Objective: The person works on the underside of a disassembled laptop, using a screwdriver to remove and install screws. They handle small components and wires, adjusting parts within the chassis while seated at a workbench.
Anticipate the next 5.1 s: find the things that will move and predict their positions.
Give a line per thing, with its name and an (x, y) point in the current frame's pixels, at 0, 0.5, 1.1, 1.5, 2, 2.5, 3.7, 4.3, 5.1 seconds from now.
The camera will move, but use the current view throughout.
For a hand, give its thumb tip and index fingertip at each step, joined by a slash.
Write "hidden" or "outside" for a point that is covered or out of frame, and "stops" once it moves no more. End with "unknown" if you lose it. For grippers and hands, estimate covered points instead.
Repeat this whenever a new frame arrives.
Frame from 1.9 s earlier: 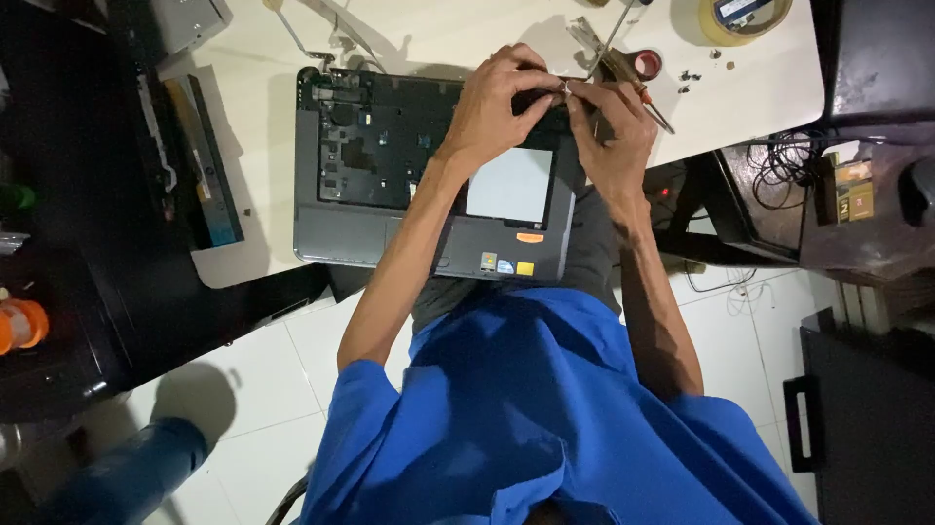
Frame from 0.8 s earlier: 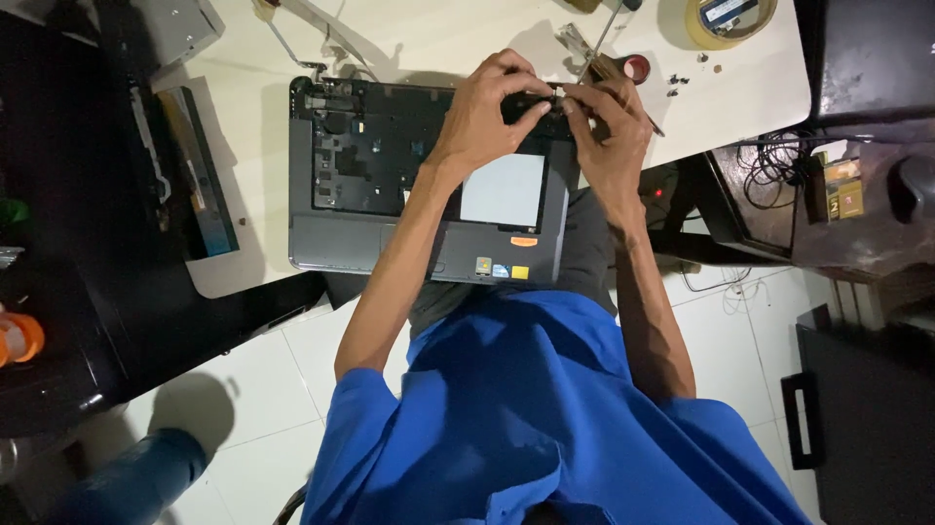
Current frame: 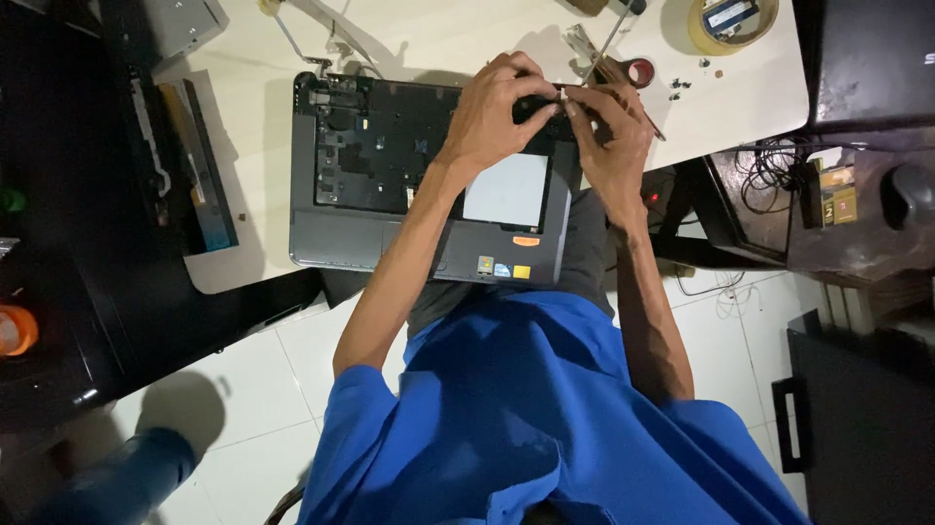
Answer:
amber-handled screwdriver: (609, 70) (614, 76) (648, 65) (636, 75) (599, 82) (583, 88) (580, 85) (587, 81) (576, 87)
thin cable with small connector: (562, 95) (535, 61) (518, 69) (529, 74) hidden hidden hidden hidden hidden
left hand: (556, 104)/(552, 94) (530, 67)/(529, 60) (518, 66)/(520, 61) (536, 81)/(541, 73) (553, 104)/(555, 96) (563, 115)/(563, 111) (561, 113)/(560, 115) (570, 114)/(569, 112) (568, 116)/(565, 118)
right hand: (571, 101)/(567, 92) (623, 87)/(632, 73) (652, 79)/(661, 67) (627, 101)/(635, 74) (581, 96)/(617, 70) (566, 102)/(597, 77) (553, 95)/(598, 71) (575, 85)/(585, 58) (573, 88)/(563, 55)

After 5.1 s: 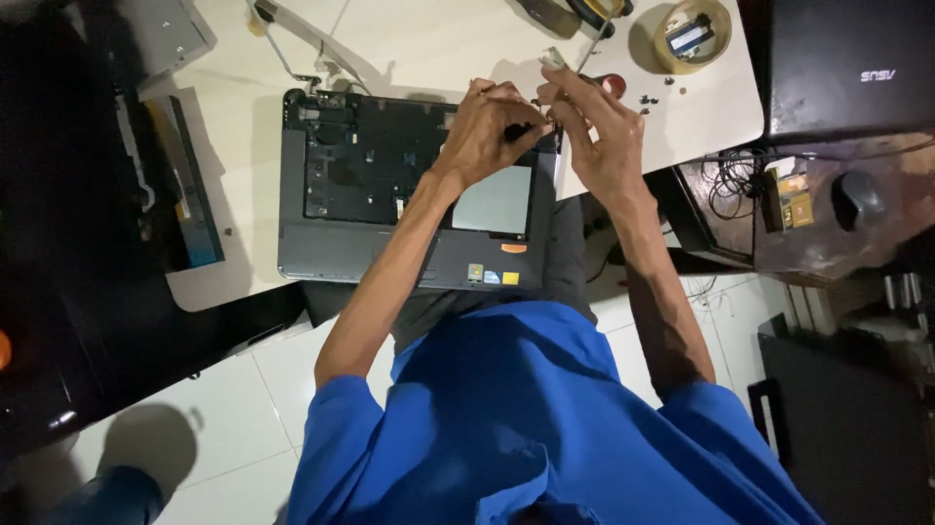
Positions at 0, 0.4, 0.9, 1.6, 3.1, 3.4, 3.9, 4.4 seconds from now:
amber-handled screwdriver: (562, 99) (561, 101) (564, 102) (577, 108) (590, 103) (582, 102) (583, 99) (585, 92)
left hand: (553, 128)/(549, 131) (553, 130)/(551, 131) (551, 128)/(549, 130) (553, 131)/(549, 131) (498, 83)/(498, 69) (514, 95)/(501, 89) (536, 111)/(539, 90) (534, 103)/(540, 97)
right hand: (559, 101)/(549, 71) (564, 103)/(561, 72) (575, 102)/(556, 76) (563, 100)/(561, 85) (567, 104)/(588, 73) (561, 106)/(579, 77) (565, 104)/(578, 77) (572, 104)/(595, 64)

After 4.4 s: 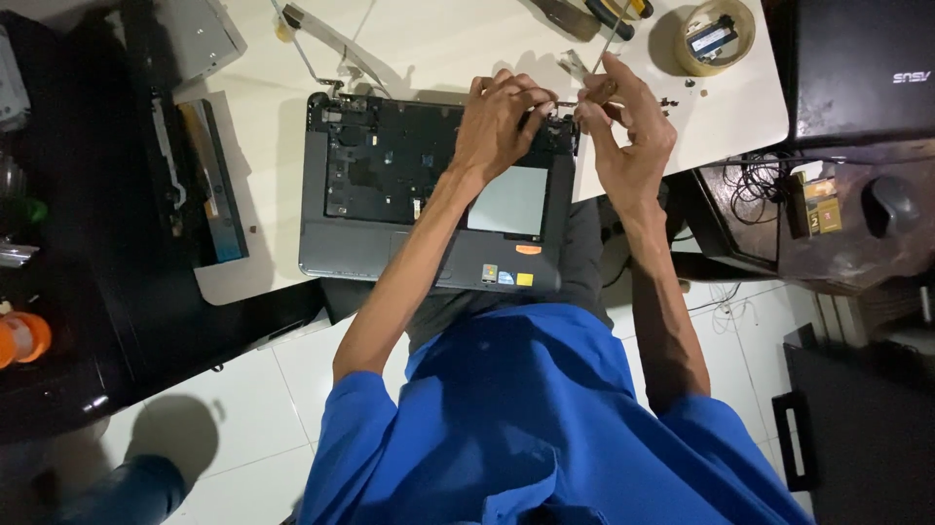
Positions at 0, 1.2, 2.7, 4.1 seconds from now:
amber-handled screwdriver: (599, 92) (614, 92) (609, 113) hidden
metal hinge with long bracket: (603, 50) (603, 50) (591, 61) (668, 61)
left hand: (549, 104)/(555, 98) (551, 105)/(550, 106) (542, 100)/(553, 99) (562, 118)/(567, 111)
right hand: (586, 104)/(609, 63) (620, 98)/(640, 59) (584, 104)/(586, 80) (658, 80)/(653, 90)

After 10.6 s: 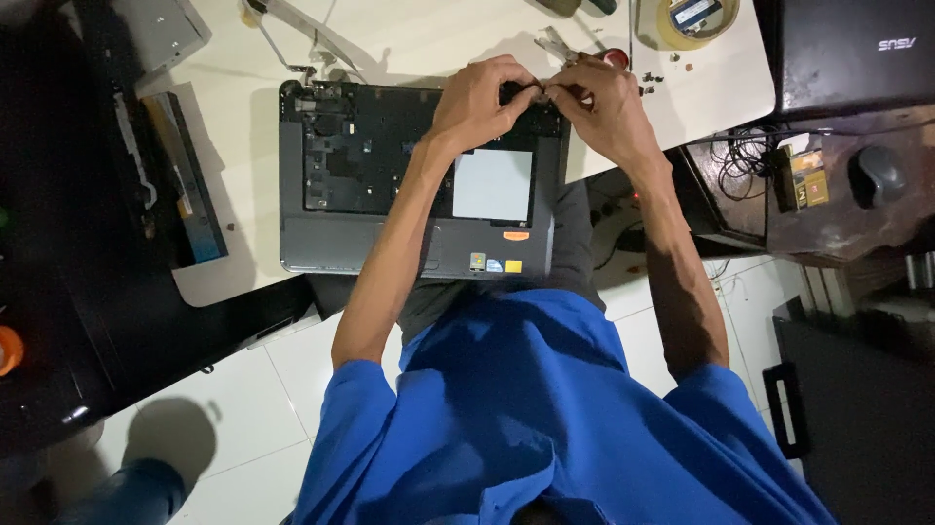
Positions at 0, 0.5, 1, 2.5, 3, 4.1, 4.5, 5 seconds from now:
right hand: (551, 87)/(545, 86) (556, 87)/(550, 91) (546, 90)/(547, 88) (547, 88)/(546, 87) (542, 89)/(542, 85) (557, 103)/(559, 92) (558, 95)/(559, 92) (550, 107)/(551, 97)

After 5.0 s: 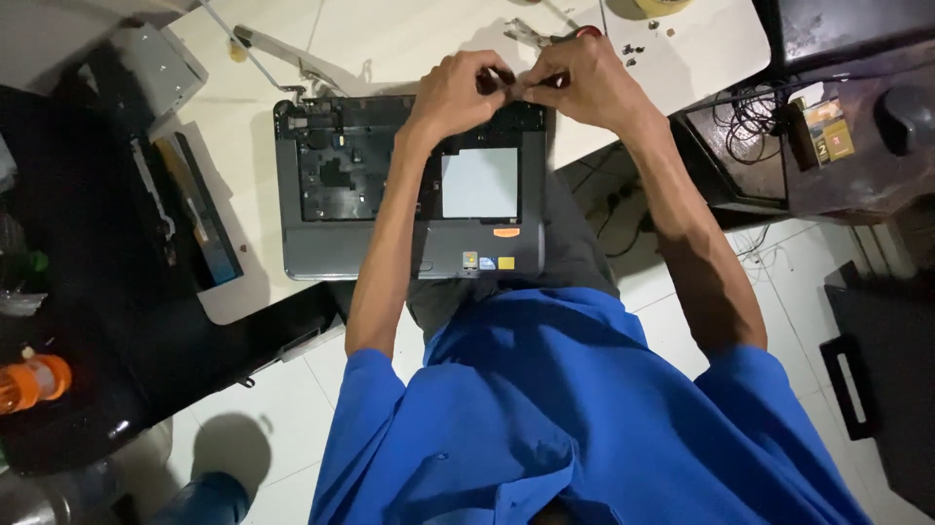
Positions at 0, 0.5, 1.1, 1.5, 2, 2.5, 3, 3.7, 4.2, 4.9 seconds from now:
thin cable with small connector: (513, 88) (525, 89) (527, 92) (533, 91) (525, 90) (520, 89) (516, 86) (517, 93) stops
left hand: (503, 94)/(510, 81) (518, 86)/(515, 87) (526, 92)/(523, 90) (517, 91)/(520, 91) (521, 93)/(519, 91) (518, 89)/(515, 86) (514, 75)/(513, 91) (516, 92)/(519, 84) stops
right hand: (521, 95)/(521, 85) (580, 82)/(572, 73) (580, 190)/(576, 185) (556, 90)/(546, 79) (537, 93)/(531, 84) (527, 94)/(524, 84) (523, 93)/(515, 80) (516, 99)/(519, 90) stops

